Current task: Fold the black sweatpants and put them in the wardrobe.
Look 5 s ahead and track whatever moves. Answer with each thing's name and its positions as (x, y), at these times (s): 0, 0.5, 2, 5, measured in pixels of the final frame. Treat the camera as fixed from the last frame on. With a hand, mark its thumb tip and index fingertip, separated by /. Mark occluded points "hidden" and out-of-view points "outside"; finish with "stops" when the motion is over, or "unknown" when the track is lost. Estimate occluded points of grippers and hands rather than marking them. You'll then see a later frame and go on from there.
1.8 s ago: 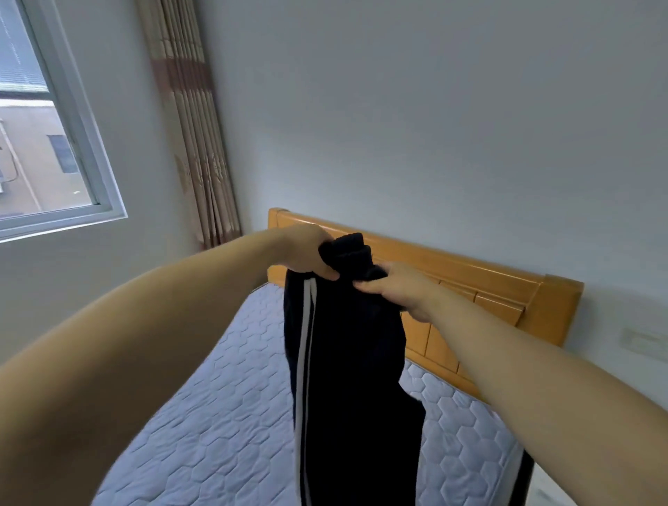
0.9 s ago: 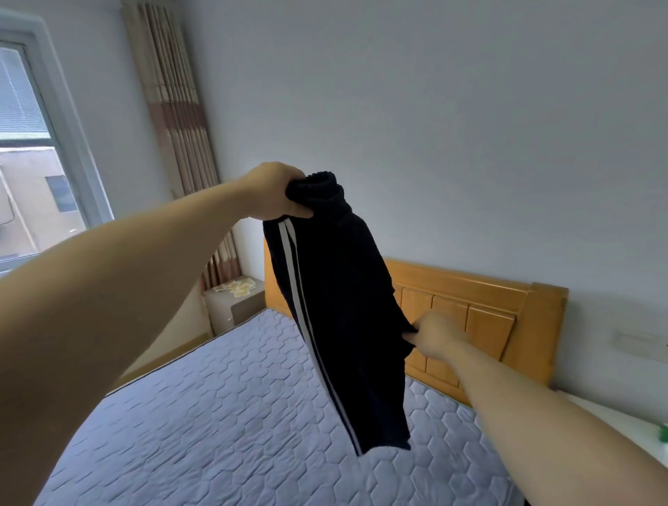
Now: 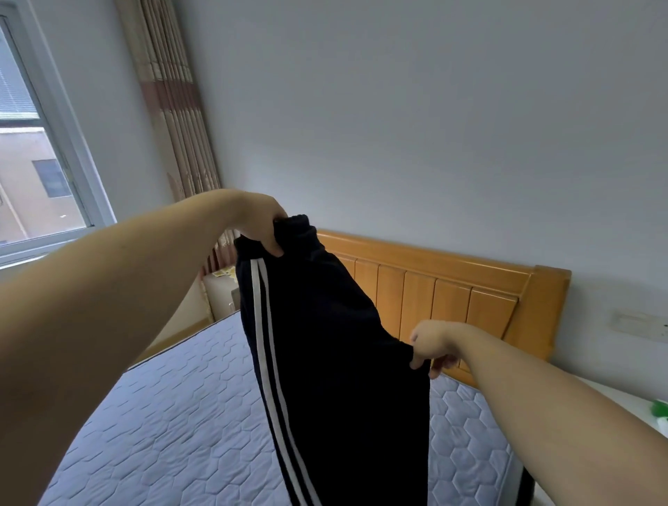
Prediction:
black sweatpants with white stripes: (339, 386) (412, 283) outside hidden
left hand: (279, 254)/(282, 241) (293, 227)/(294, 221) outside unknown
right hand: (420, 365)/(421, 355) (448, 262)/(448, 257) outside unknown

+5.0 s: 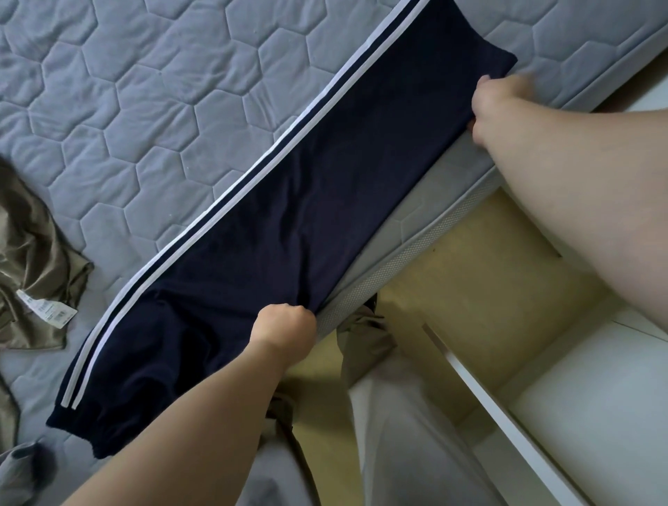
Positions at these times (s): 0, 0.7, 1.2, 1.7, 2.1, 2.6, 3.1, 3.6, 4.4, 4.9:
black sweatpants with white stripes: hidden hidden (311, 196) (292, 190) (260, 304) (211, 298) (146, 373) (169, 362) (55, 442) outside

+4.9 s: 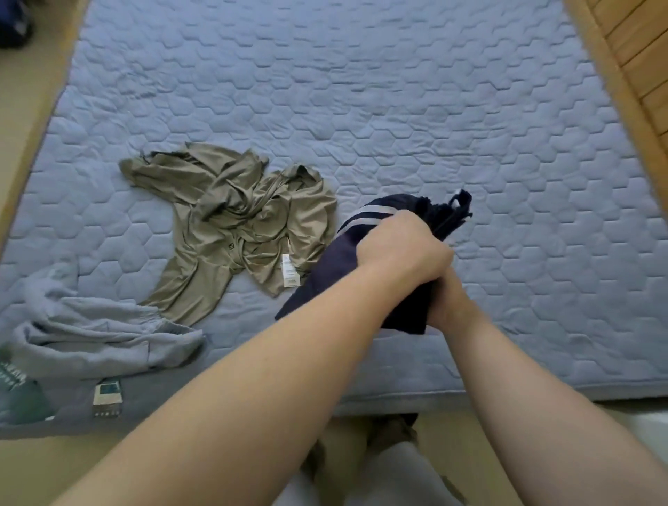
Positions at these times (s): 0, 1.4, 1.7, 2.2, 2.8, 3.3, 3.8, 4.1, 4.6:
black sweatpants with white stripes: (360, 245) (473, 314) (475, 317) (439, 306) (426, 309) (417, 312) stops
left hand: (431, 249)/(417, 245) (467, 349)/(483, 303) (475, 345)/(481, 301) (389, 304)/(394, 304) (408, 285)/(403, 290) (403, 286)/(375, 287) (396, 284)/(380, 300) (397, 284)/(382, 301) (399, 286)/(374, 306)
right hand: (414, 256)/(393, 248) (543, 308)/(546, 316) (530, 305)/(540, 309) (419, 297)/(449, 280) (401, 308)/(408, 286) (438, 300)/(446, 291) (457, 276)/(459, 285) (458, 308)/(456, 327) (459, 317)/(451, 341)

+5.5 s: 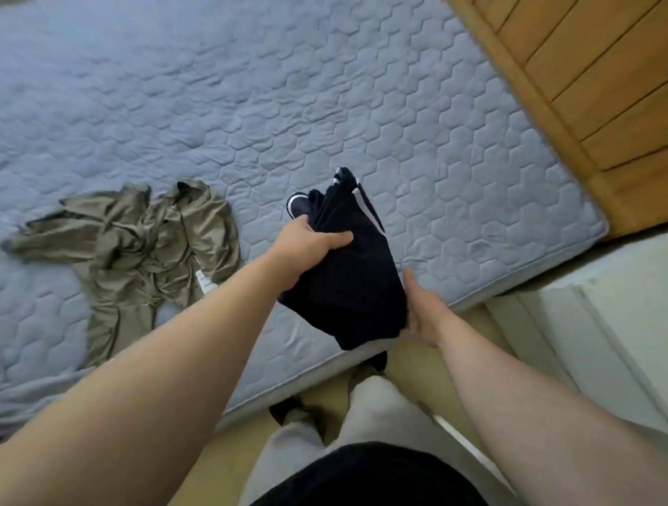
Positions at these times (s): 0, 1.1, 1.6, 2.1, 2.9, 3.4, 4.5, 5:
black sweatpants with white stripes: (347, 271) outside outside outside (255, 66) (368, 134) hidden hidden
right hand: (404, 265)/(383, 287) outside outside outside (376, 46)/outside (442, 101)/(463, 57) unknown

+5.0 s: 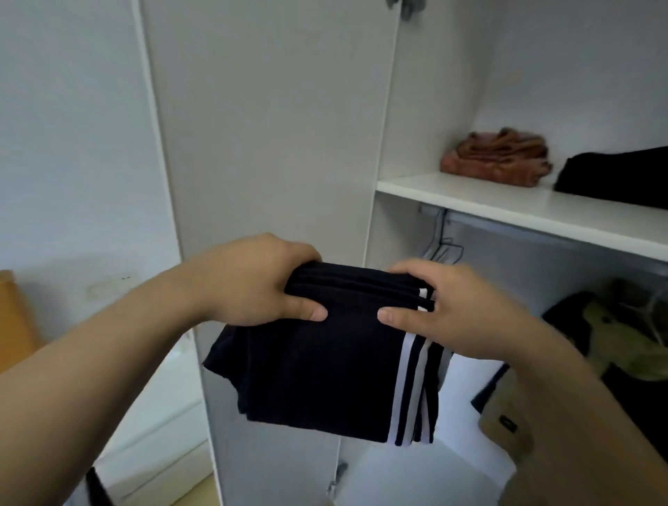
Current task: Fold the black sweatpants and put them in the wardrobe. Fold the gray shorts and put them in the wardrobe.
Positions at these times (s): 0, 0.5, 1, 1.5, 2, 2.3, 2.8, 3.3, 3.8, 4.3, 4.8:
black sweatpants with white stripes: (334, 355) (569, 285) outside outside outside outside outside hidden hidden hidden hidden
left hand: (325, 313)/(319, 278) (571, 197)/(555, 183) outside outside outside outside outside unknown
right hand: (383, 311)/(378, 285) (662, 202)/outside outside outside outside outside outside unknown

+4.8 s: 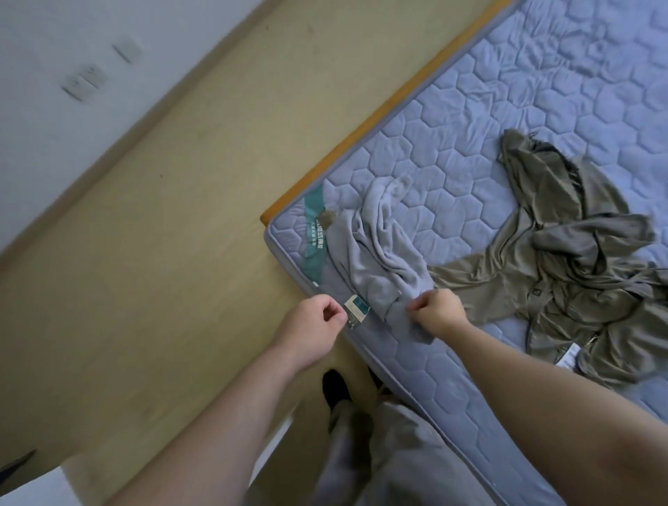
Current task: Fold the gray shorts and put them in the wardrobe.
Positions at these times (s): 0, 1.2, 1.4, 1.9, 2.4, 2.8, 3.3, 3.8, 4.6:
gray shorts: (378, 256) (242, 156) (230, 201) (333, 20) (458, 70) (348, 112) (336, 43) (378, 85) (243, 129)

